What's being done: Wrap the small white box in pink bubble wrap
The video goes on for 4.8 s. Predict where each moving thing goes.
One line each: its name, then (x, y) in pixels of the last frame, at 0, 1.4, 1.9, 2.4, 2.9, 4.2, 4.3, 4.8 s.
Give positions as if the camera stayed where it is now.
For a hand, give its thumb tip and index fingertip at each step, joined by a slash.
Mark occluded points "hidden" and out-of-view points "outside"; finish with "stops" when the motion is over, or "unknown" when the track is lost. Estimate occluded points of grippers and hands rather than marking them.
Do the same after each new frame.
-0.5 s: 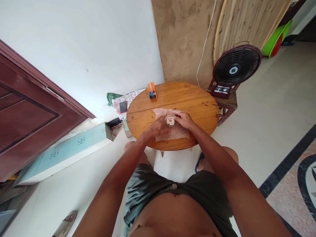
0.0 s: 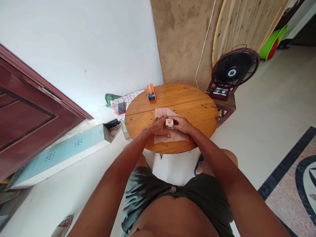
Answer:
pink bubble wrap sheet: (170, 127) (169, 126) (169, 126) (169, 126) (168, 126) (167, 116) (167, 116) (169, 119)
left hand: (169, 136)/(168, 115) (167, 136)/(169, 117) (168, 135)/(168, 116) (167, 131)/(166, 117) (170, 128)/(171, 119) (172, 128)/(175, 121) (175, 133)/(176, 123) (174, 131)/(175, 123)
right hand: (173, 128)/(168, 117) (172, 127)/(168, 116) (173, 127)/(170, 115) (176, 131)/(174, 118) (177, 135)/(175, 136) (174, 117)/(176, 120) (174, 117)/(177, 120) (181, 118)/(186, 110)

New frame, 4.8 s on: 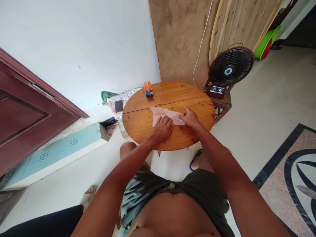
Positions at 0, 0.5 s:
right hand: (179, 116)/(184, 108) (175, 117)/(178, 118)

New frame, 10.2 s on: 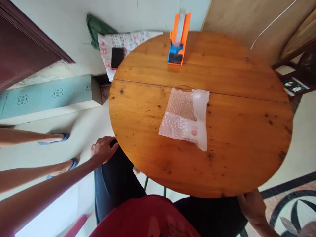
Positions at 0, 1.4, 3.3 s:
pink bubble wrap sheet: (186, 118) (186, 118) (184, 127)
left hand: (116, 141)/(114, 138) (115, 158)/(117, 147) unknown

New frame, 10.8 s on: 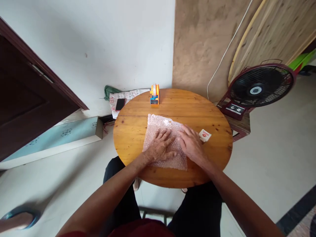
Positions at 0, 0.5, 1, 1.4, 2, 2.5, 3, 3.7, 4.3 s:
small white box with red logo: (204, 136) (202, 137) (160, 149) (175, 131) (164, 141) stops
pink bubble wrap sheet: (166, 140) (166, 140) (166, 140) (164, 146) (157, 143) (159, 141) (163, 145) (163, 145) (161, 147)
left hand: (177, 155)/(175, 136) (177, 156)/(175, 137) (174, 150)/(175, 135) (163, 140)/(166, 127) (149, 125)/(162, 123) (159, 138)/(163, 127) (165, 145)/(168, 138) (167, 146)/(170, 138) (163, 147)/(166, 143)
right hand: (180, 137)/(177, 131) (200, 139)/(202, 133) (158, 147)/(154, 142) (174, 130)/(173, 126) (165, 148)/(162, 139) (168, 143)/(167, 137) (174, 155)/(168, 137) (175, 149)/(171, 135) (171, 176)/(168, 155)

